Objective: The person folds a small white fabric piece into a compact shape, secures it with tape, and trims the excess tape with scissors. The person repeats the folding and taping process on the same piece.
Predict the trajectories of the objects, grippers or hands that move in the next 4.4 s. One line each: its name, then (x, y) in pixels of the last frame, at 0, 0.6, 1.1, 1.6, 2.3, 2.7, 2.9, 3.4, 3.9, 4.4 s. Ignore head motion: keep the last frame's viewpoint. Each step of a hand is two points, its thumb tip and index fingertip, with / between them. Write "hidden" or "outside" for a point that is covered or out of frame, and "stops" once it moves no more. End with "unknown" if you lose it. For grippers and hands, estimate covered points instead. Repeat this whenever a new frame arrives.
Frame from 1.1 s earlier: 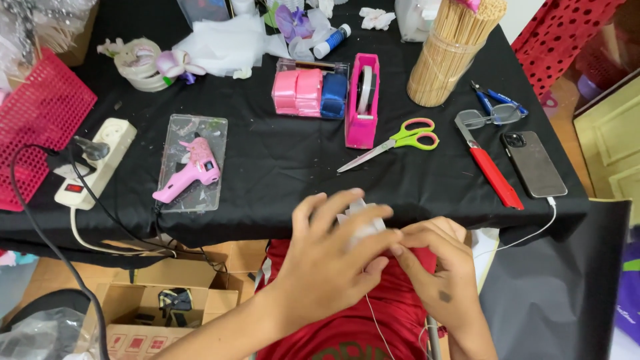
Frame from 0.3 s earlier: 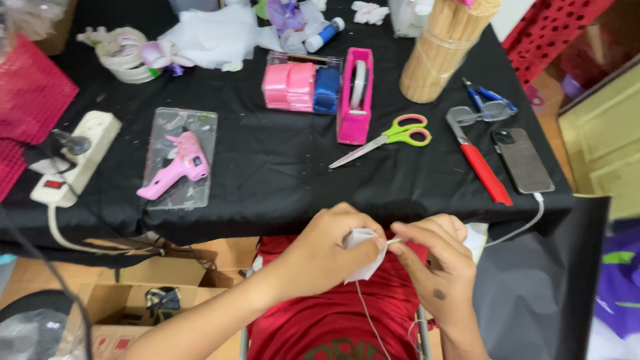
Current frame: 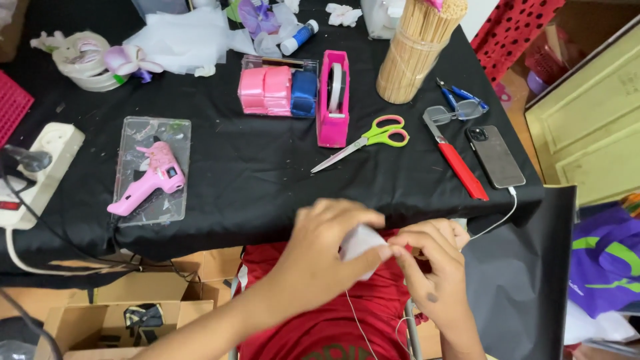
small white fabric piece: (362, 246) (379, 249) (368, 248) (347, 247) (325, 236) (307, 227) (285, 227) (267, 225) (291, 236) (292, 238)
green-handled scissors: (364, 141) (364, 141) (364, 141) (364, 141) (364, 141) (366, 141) (364, 145) (374, 189) (364, 238) (362, 236)
left hand: (388, 251)/(383, 228) (393, 258)/(394, 229) (373, 254)/(384, 238) (355, 257)/(363, 252) (344, 242)/(342, 240) (325, 218)/(322, 216) (300, 212)/(304, 211) (280, 208)/(282, 207) (303, 220)/(312, 214) (306, 227)/(313, 219)
right hand: (393, 245)/(393, 251) (417, 233)/(410, 256) (401, 232)/(396, 261) (361, 262)/(378, 273) (347, 237)/(351, 238) (398, 140)/(379, 125) (393, 155)/(378, 133) (401, 216)/(393, 202) (384, 272)/(378, 225) (396, 261)/(377, 226)

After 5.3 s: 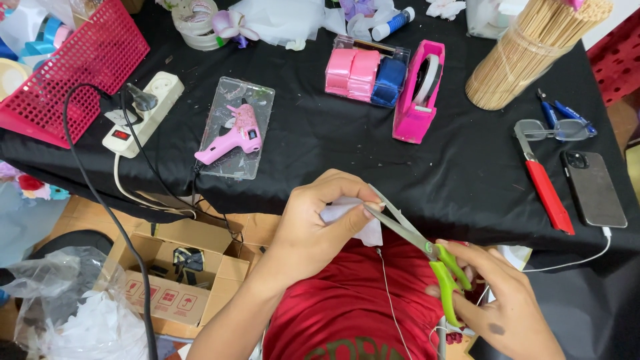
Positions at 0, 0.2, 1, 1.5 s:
small white fabric piece: (352, 218) (352, 219) (374, 246) (372, 245)
left hand: (370, 206)/(379, 204) (372, 207)/(378, 204) (388, 237)/(396, 232) (388, 236)/(391, 232)
right hand: (447, 290)/(441, 244) (458, 290)/(442, 245) (439, 296)/(430, 232) (441, 299)/(432, 237)

